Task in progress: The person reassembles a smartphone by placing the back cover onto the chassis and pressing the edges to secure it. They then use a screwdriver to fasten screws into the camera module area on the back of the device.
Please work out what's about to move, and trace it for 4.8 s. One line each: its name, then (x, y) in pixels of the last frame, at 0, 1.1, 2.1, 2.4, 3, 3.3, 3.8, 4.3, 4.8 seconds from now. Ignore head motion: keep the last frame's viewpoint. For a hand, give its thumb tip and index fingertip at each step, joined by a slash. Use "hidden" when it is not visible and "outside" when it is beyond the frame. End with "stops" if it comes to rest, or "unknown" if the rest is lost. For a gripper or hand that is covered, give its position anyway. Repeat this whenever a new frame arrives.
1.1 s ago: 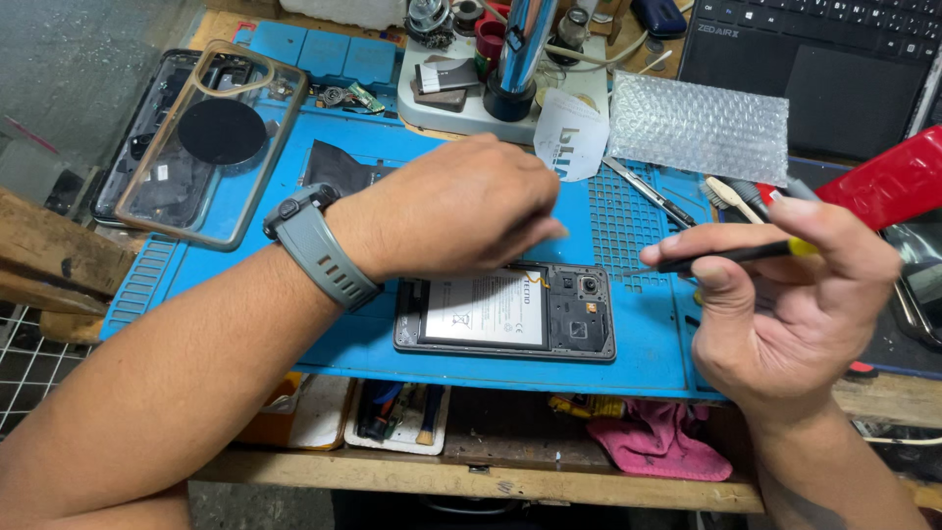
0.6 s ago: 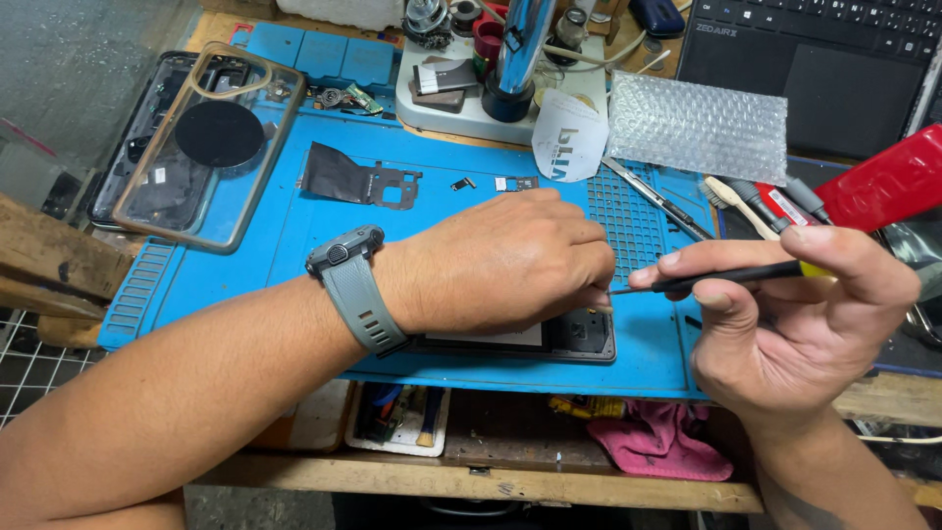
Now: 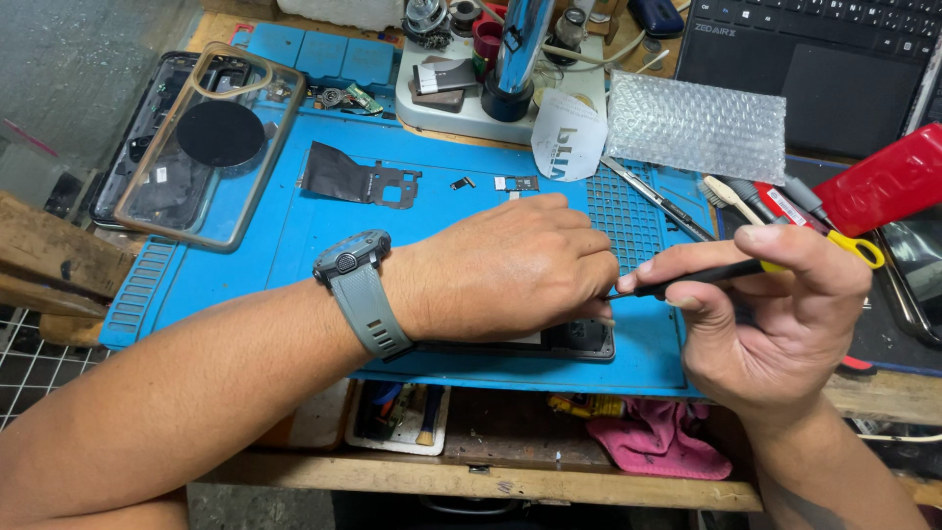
black and yellow precision screwdriver: (706, 275) (667, 296) (660, 291) (668, 290) (696, 267) (678, 253) (668, 193) (668, 207) (645, 236)
left hand: (603, 325)/(586, 288) (569, 396)/(600, 311) (465, 155)/(464, 142) (506, 215)/(501, 200) (517, 209)/(497, 193) (549, 228)/(512, 222) (556, 250)/(543, 227) (570, 277)/(553, 243) (558, 318)/(554, 281)
right hand: (679, 289)/(761, 241) (640, 309)/(685, 262) (636, 299)/(673, 244) (629, 316)/(674, 257) (675, 277)/(734, 207) (663, 265)/(679, 199) (644, 209)/(716, 152) (646, 218)/(717, 155) (619, 250)/(667, 200)

